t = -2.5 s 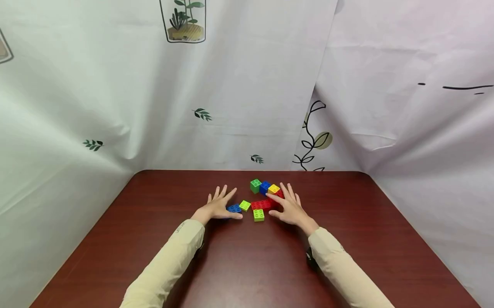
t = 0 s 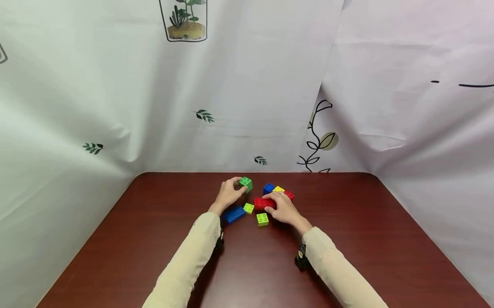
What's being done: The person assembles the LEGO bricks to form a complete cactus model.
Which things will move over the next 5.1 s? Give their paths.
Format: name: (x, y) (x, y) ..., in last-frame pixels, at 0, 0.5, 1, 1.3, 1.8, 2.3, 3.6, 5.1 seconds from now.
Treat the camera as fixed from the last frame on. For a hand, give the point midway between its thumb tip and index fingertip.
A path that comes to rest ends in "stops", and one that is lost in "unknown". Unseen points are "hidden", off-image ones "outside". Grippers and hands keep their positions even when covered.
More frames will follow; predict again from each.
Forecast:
green square LEGO brick: (246, 184) (246, 184) (254, 195) (254, 197) (251, 197) (247, 207) (257, 227) (259, 227)
long red LEGO brick: (265, 204) (266, 201) (263, 214) (261, 218) (266, 214) (270, 212) (269, 208) (268, 215)
left hand: (241, 184) (242, 185) (248, 197) (250, 198) (245, 198) (242, 207) (253, 227) (257, 226)
right hand: (260, 205) (262, 204) (259, 216) (257, 220) (262, 217) (266, 214) (265, 210) (261, 213)

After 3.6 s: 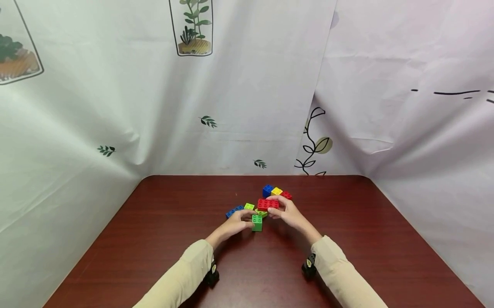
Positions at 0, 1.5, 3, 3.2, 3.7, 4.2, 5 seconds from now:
long red LEGO brick: (268, 204) (267, 212) (264, 215) stops
right hand: (265, 206) (261, 210) (258, 214) stops

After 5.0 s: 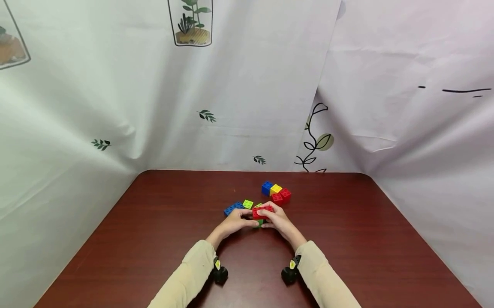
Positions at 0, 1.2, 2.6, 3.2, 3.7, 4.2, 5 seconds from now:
left hand: (255, 220) (255, 206) (255, 210) (254, 207) (252, 204) (252, 199) (255, 204)

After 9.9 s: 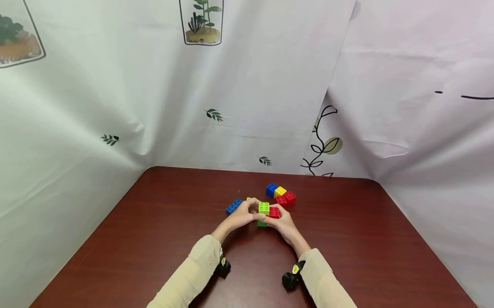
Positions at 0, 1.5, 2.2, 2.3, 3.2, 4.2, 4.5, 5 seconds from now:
left hand: (262, 214) (243, 201) (237, 200) (237, 201) (233, 209) (232, 211) (232, 211) (233, 207)

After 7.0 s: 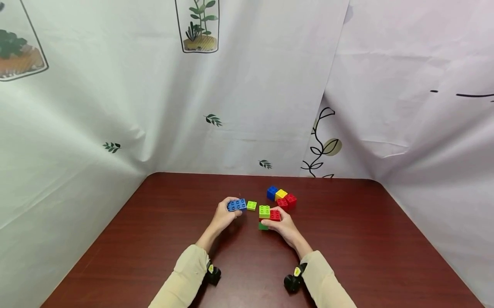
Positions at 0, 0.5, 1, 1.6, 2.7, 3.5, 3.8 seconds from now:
long blue LEGO brick: (237, 205) (242, 204) (248, 202) (254, 205) (259, 206) stops
left hand: (236, 209) (243, 206) (249, 204) (257, 208) (260, 209) stops

